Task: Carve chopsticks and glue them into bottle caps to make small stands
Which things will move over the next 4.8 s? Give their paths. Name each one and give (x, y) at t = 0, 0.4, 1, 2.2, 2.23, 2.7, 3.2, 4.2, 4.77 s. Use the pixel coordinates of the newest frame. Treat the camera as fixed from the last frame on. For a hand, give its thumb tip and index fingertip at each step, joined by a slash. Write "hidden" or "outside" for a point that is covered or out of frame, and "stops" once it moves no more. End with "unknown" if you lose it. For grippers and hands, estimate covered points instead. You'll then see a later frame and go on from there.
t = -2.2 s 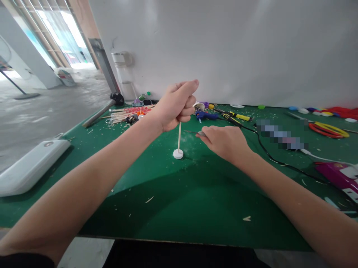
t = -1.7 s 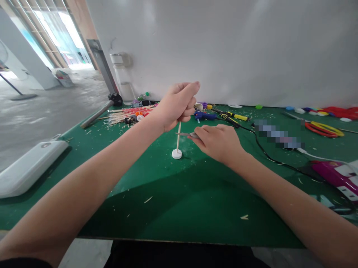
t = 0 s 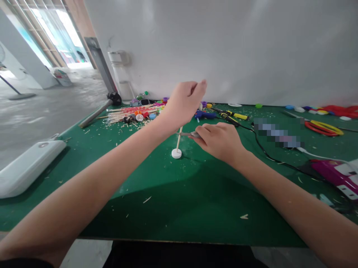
wooden chopstick with white bottle cap base: (179, 138) (178, 140) (177, 139) (173, 135) (173, 135) (178, 135) stops
yellow and black utility knife: (194, 135) (192, 135) (189, 135) (211, 124) (212, 123) (193, 133) (192, 134) (198, 135) (194, 133)
left hand: (207, 81)/(194, 97) (201, 80)/(192, 98) (200, 81)/(190, 97) (186, 81)/(182, 95) (184, 81)/(181, 95) (194, 83)/(188, 95) (199, 83)/(192, 97) (200, 85)/(191, 96) (199, 84)/(187, 94)
right hand: (193, 135)/(200, 135) (192, 135)/(200, 136) (194, 133)/(199, 138) (210, 125)/(212, 128) (210, 125)/(213, 127) (191, 135)/(197, 134) (190, 135)/(199, 137) (195, 135)/(204, 137) (199, 132)/(201, 134)

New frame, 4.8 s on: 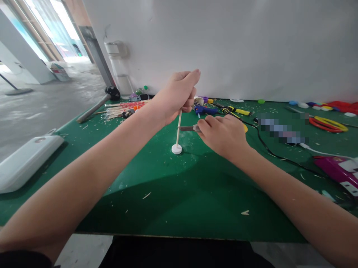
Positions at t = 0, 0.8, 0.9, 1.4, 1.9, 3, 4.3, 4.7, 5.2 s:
left hand: (202, 73)/(189, 84) (195, 75)/(181, 86) (197, 74)/(182, 86) (201, 80)/(184, 84) (203, 74)/(183, 86) (202, 76)/(183, 84) (203, 69)/(183, 88) (194, 73)/(180, 87) (203, 73)/(181, 88)
right hand: (200, 126)/(203, 129) (192, 133)/(196, 128) (190, 134)/(197, 130) (191, 132)/(198, 130) (189, 132)/(199, 132) (188, 132)/(206, 138) (190, 132)/(206, 136) (191, 133)/(207, 139) (192, 130)/(205, 130)

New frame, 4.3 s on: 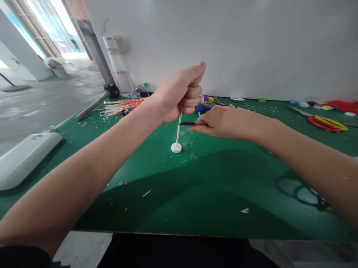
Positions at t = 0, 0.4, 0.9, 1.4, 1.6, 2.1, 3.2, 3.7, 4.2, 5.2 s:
yellow and black utility knife: (199, 124) (202, 125) (199, 126) (199, 125) (195, 130) (199, 126) (197, 128) (199, 126) (198, 123) (201, 125)
left hand: (206, 64)/(185, 83) (196, 68)/(182, 82) (206, 68)/(183, 83) (206, 65)/(179, 83) (205, 65)/(180, 83) (192, 68)/(184, 81) (192, 72)/(182, 82) (198, 75)/(183, 82) (211, 80)/(190, 83) (194, 76)/(183, 81)
right hand: (191, 129)/(207, 134) (192, 131)/(209, 137) (193, 127)/(206, 128) (189, 130)/(206, 135) (188, 135)/(204, 142) (192, 128)/(205, 131) (196, 128)/(204, 128) (192, 129)/(207, 129) (193, 130)/(213, 136) (195, 128)/(206, 129)

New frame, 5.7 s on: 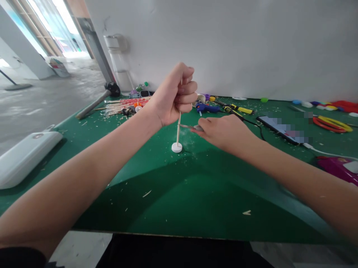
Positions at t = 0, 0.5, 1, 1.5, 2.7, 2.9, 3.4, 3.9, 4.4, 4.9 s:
wooden chopstick with white bottle cap base: (178, 130) (179, 131) (179, 131) (179, 131) (180, 133) (181, 134) (182, 136) (182, 134) (181, 134) (181, 138)
yellow and black utility knife: (197, 128) (200, 124) (199, 132) (201, 128) (201, 130) (201, 129) (203, 132) (204, 131) (201, 135) (202, 134)
left hand: (189, 73)/(181, 80) (199, 74)/(181, 82) (202, 78)/(180, 81) (196, 72)/(182, 81) (191, 61)/(179, 86) (194, 60)/(181, 86) (200, 65)/(186, 87) (196, 63)/(184, 87) (192, 64)/(183, 86) (201, 61)/(184, 89)
right hand: (195, 129)/(206, 127) (192, 131)/(211, 135) (193, 136)/(208, 139) (197, 129)/(209, 128) (195, 133)/(207, 135) (194, 133)/(208, 138) (196, 139)/(217, 145) (198, 134)/(212, 138) (195, 136)/(207, 137) (194, 140)/(216, 147)

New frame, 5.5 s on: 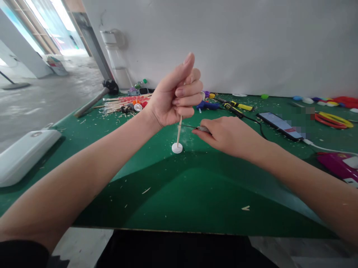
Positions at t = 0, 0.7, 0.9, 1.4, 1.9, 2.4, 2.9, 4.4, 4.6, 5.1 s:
left hand: (186, 53)/(181, 82) (194, 57)/(184, 82) (193, 53)/(183, 82) (185, 53)/(183, 80) (191, 53)/(184, 81) (187, 55)/(184, 81) (200, 63)/(188, 86) (194, 57)/(186, 80) (202, 58)/(192, 79) (209, 63)/(195, 85)
right hand: (194, 132)/(208, 136) (196, 131)/(209, 132) (195, 131)/(209, 132) (196, 131)/(208, 132) (197, 132)/(210, 133) (195, 131)/(208, 133) (193, 138)/(216, 143) (197, 132)/(207, 135) (197, 134)/(210, 138) (195, 136)/(218, 146)

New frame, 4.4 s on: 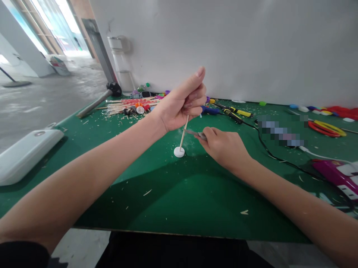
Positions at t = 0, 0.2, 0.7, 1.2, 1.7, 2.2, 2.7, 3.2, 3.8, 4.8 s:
yellow and black utility knife: (201, 136) (203, 138) (207, 136) (208, 139) (206, 137) stops
left hand: (199, 69)/(192, 89) (206, 70)/(197, 88) (213, 75)/(200, 94) (207, 70)/(198, 93) (200, 68)/(199, 91) (203, 69)/(202, 92) (202, 68)/(204, 91) (202, 68)/(202, 91) (209, 69)/(207, 92) (195, 66)/(198, 89)
right hand: (199, 136)/(208, 140) (198, 139)/(210, 142) (197, 140)/(219, 150) (203, 140)/(216, 143) (201, 139)/(215, 143) (198, 142)/(216, 149) (201, 139)/(213, 141) (200, 138)/(211, 140) (200, 140)/(217, 146) (199, 140)/(211, 144)

